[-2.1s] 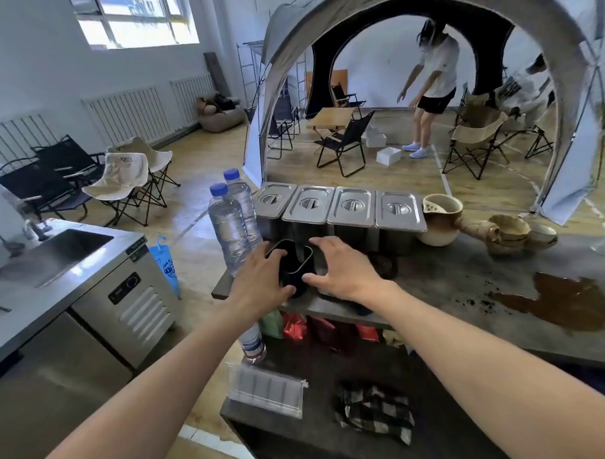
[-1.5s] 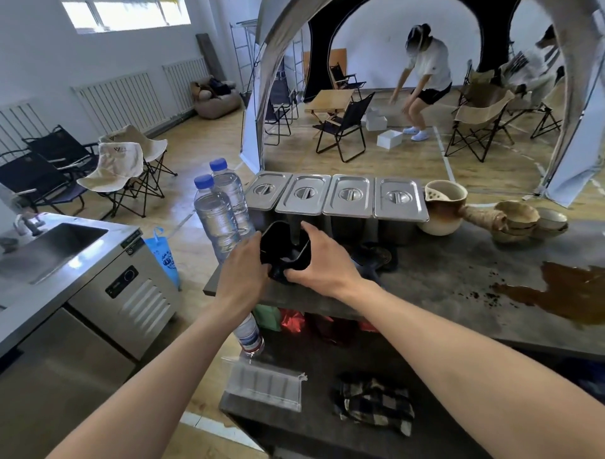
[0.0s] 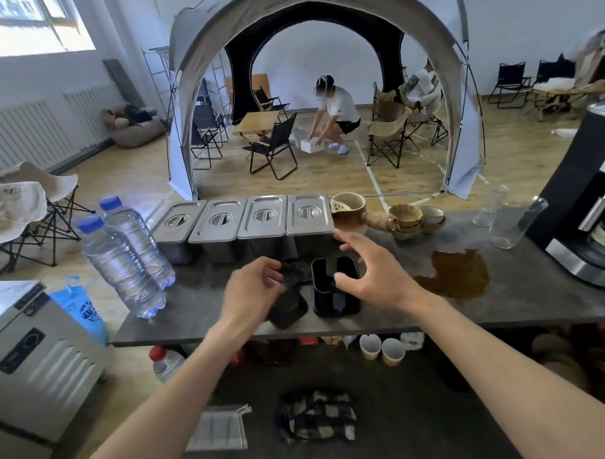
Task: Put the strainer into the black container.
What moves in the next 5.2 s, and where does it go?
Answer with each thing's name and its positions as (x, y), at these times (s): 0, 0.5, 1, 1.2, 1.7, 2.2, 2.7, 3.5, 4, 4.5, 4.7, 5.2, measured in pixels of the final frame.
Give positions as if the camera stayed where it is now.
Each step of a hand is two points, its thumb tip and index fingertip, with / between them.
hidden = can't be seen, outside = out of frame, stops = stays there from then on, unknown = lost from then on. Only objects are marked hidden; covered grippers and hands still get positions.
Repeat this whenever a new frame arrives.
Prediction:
black strainer with copper mesh: hidden (262, 297) (285, 265) (310, 246) (337, 259) (330, 269) (334, 289) hidden hidden hidden hidden hidden
black strainer with copper mesh: hidden hidden (269, 293) (269, 293) (269, 293) hidden hidden (254, 297) (253, 281) (337, 272) (331, 279) (333, 292)
left hand: (283, 291)/(281, 270) (252, 321)/(256, 301) (271, 272)/(270, 273) (295, 253)/(296, 257) (339, 274)/(342, 283) (320, 277)/(320, 282) (315, 289)/(315, 292) (256, 287)/(246, 308) (241, 275)/(230, 291) (323, 269)/(312, 278) (315, 279)/(311, 286) (277, 279)/(272, 284)
right hand: (333, 276)/(334, 230) (264, 314)/(284, 286) (293, 257)/(297, 270) (324, 242)/(326, 247) (338, 241)/(340, 248) (340, 259)/(342, 267) (352, 285)/(362, 285) (270, 301)/(272, 302) (272, 270)/(278, 277) (352, 270)/(354, 272) (347, 278)/(356, 279) (350, 254)/(353, 258)

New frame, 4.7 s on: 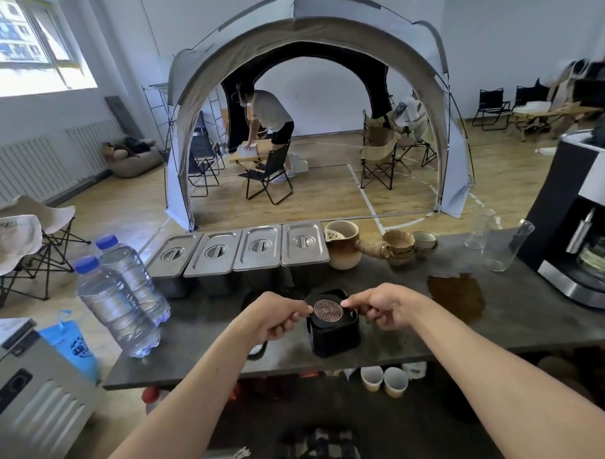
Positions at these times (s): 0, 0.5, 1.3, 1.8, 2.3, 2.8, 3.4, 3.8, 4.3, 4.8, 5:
black strainer with copper mesh: (327, 310) (330, 324) (330, 324) (330, 324) hidden hidden hidden hidden hidden hidden hidden
black strainer with copper mesh: hidden (282, 303) (273, 304) (287, 270) (330, 303) (331, 322) (334, 320) hidden hidden hidden hidden
black strainer with copper mesh: (246, 338) (246, 338) (246, 338) (246, 338) (246, 338) (246, 338) (243, 338) (241, 316) (333, 306) (329, 319) (328, 319)
left hand: (311, 311)/(307, 318) (272, 312)/(268, 317) (276, 312)/(272, 299) (268, 261)/(274, 260) (314, 300)/(302, 304) (312, 320)/(310, 328) (223, 340)/(215, 348) (228, 322)/(225, 327) (316, 307)/(311, 317) (310, 322)/(304, 330) (282, 318)/(278, 325)
right hand: (343, 308)/(352, 309) (345, 284)/(348, 288) (293, 305)/(279, 291) (297, 268)/(300, 263) (345, 300)/(351, 302) (346, 315)/(357, 318) (259, 325)/(261, 327) (261, 317)/(265, 319) (348, 301)/(359, 301) (341, 313)/(358, 312) (345, 299)/(357, 298)

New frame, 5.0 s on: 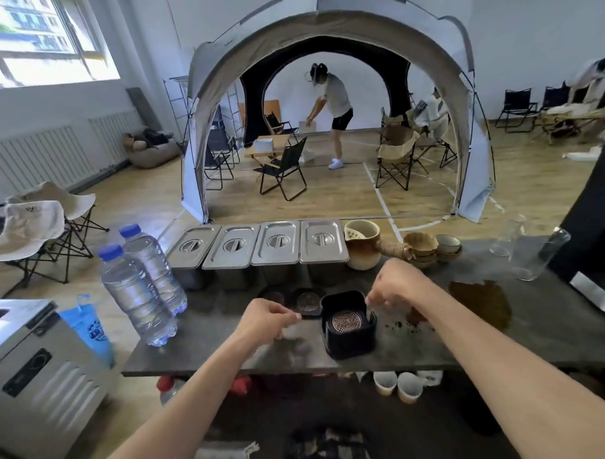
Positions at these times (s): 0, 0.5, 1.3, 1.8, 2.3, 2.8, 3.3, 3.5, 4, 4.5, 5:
black square container: (348, 326) (348, 326) (348, 326) (348, 326) (348, 326) (348, 326) (348, 326) (348, 326) (348, 326) (334, 319) (274, 307)
black strainer with copper mesh: (273, 297) (257, 304) (266, 281) (350, 312) (348, 322) (348, 322) (348, 322) (348, 322) hidden hidden hidden
black strainer with copper mesh: (308, 302) (308, 302) (308, 302) (308, 302) (308, 302) (310, 303) (325, 281) (349, 304) (347, 318) (332, 310) (273, 300)
left hand: (299, 316)/(295, 324) (254, 298)/(249, 306) (252, 289)/(254, 289) (335, 314)/(326, 324) (318, 320)/(311, 324) (294, 300)/(289, 307) (312, 283)/(306, 289) (331, 306)/(326, 312) (320, 326)/(322, 322) (330, 347)/(313, 292) (261, 332)/(257, 286)
right hand: (365, 302)/(378, 301) (265, 299)/(263, 298) (283, 278)/(284, 279) (367, 308)/(380, 309) (370, 306)/(375, 313) (326, 298)/(329, 301) (341, 279)/(348, 280) (367, 301)/(370, 301) (372, 312)/(371, 303) (351, 347)/(349, 287) (284, 331)/(287, 285)

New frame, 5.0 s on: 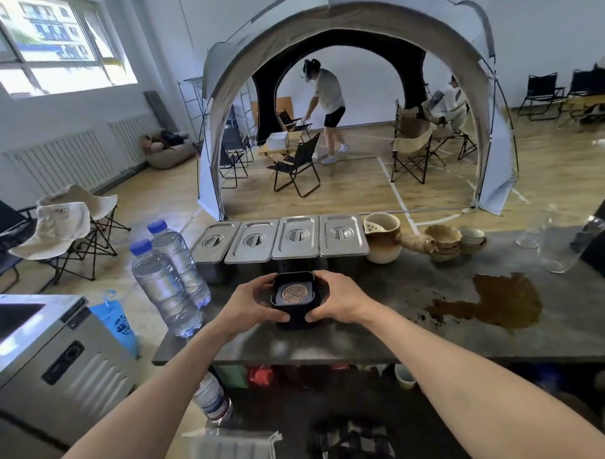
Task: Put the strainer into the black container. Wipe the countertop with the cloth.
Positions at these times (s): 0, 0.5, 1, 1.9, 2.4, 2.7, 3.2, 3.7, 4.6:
black and beige checkered cloth: (354, 440) (354, 440) (346, 445) (354, 422) (447, 372) (562, 359) outside (596, 292) (507, 291)
left hand: (284, 324)/(278, 278) (289, 319)/(268, 273) (338, 454)/(330, 410) (347, 425)/(343, 400) (421, 377)/(421, 333) (536, 349)/(534, 317) outside (570, 295)/(590, 264) (485, 284)/(497, 256)
right hand: (307, 323)/(307, 278) (308, 326)/(316, 276) (354, 456)/(349, 404) (368, 432)/(369, 406) (467, 375)/(490, 328) (600, 328)/(563, 337) (590, 290)/(596, 251) (579, 298)/(597, 269) (502, 297)/(497, 269)

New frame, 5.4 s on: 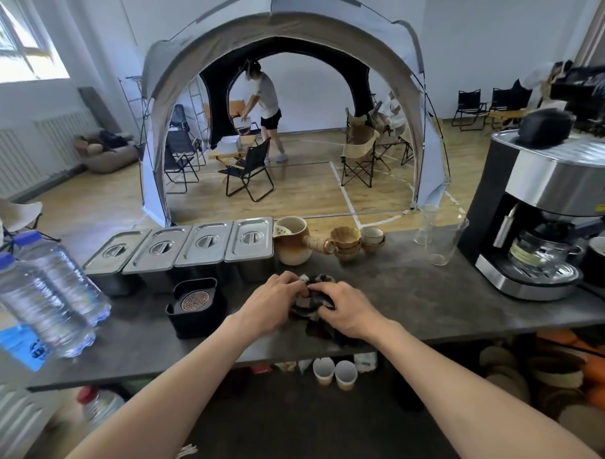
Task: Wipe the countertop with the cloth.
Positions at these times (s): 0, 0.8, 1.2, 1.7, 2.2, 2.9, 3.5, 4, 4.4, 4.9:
black and beige checkered cloth: (312, 301) (304, 306) (308, 312) (321, 319) (310, 323) (313, 323) (451, 298) (354, 301) (275, 316) (371, 303)
left hand: (290, 298)/(307, 285) (272, 329)/(293, 305) (293, 302)/(298, 306) (308, 341)/(316, 299) (300, 315)/(299, 284) (313, 322)/(293, 294) (455, 299)/(431, 273) (355, 300)/(336, 274) (276, 327)/(257, 299) (384, 313)/(360, 280)
right hand: (320, 307)/(309, 283) (325, 328)/(317, 309) (321, 294)/(317, 289) (318, 348)/(334, 344) (298, 317)/(305, 285) (312, 321)/(303, 297) (461, 306)/(449, 284) (357, 304)/(349, 278) (278, 331)/(268, 301) (387, 316)/(370, 291)

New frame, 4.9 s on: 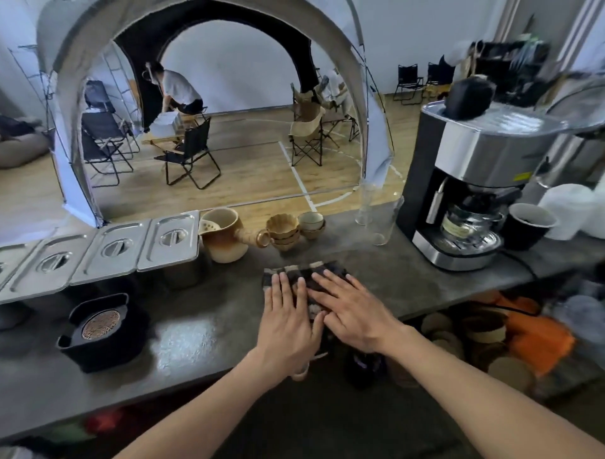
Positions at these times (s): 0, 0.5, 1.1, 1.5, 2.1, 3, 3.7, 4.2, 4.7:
black and beige checkered cloth: (307, 298) (393, 279) (383, 305) (333, 296) (328, 287) (268, 308) (207, 341) (198, 365) (209, 370)
left hand: (320, 308)/(296, 274) (412, 303)/(387, 267) (361, 322)/(360, 305) (321, 276)/(310, 275) (328, 289)/(312, 265) (266, 315)/(259, 283) (186, 396)/(195, 326) (161, 392)/(185, 367) (150, 338)/(176, 349)
right hand: (324, 310)/(307, 284) (416, 304)/(397, 271) (400, 315)/(389, 276) (346, 264)/(357, 256) (333, 286)/(323, 264) (268, 308)/(266, 281) (248, 372)/(221, 320) (238, 401)/(220, 359) (238, 307)/(228, 305)

